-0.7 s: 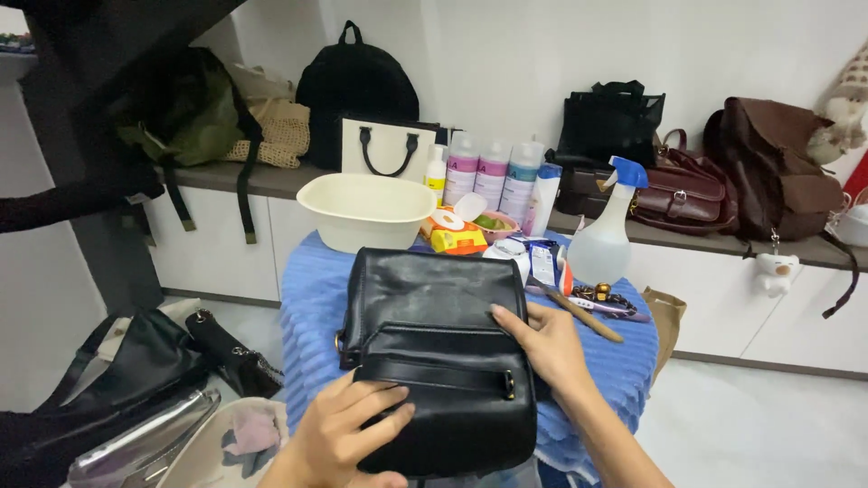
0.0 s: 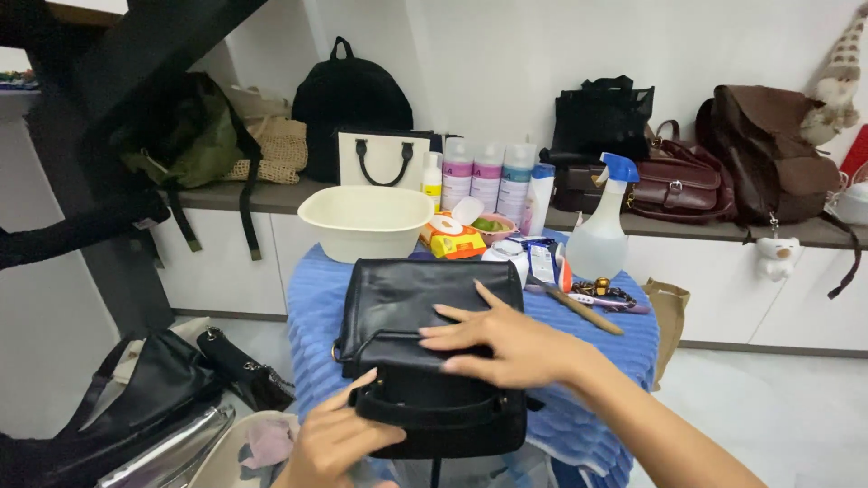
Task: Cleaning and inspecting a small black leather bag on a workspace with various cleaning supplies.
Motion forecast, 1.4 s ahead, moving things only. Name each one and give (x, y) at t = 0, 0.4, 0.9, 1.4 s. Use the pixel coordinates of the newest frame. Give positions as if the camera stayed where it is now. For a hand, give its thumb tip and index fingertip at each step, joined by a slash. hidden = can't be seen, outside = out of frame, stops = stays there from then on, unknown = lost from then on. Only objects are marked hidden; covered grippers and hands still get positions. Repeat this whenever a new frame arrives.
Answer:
small black leather handbag: (434, 352) (437, 350) (418, 258) (423, 255)
left hand: (395, 482)/(401, 437) (386, 406)/(418, 399) (387, 138)/(375, 140) (401, 301)/(411, 249)
right hand: (447, 369)/(418, 341) (495, 305)/(467, 287) (491, 312)/(519, 195) (463, 263)/(484, 218)

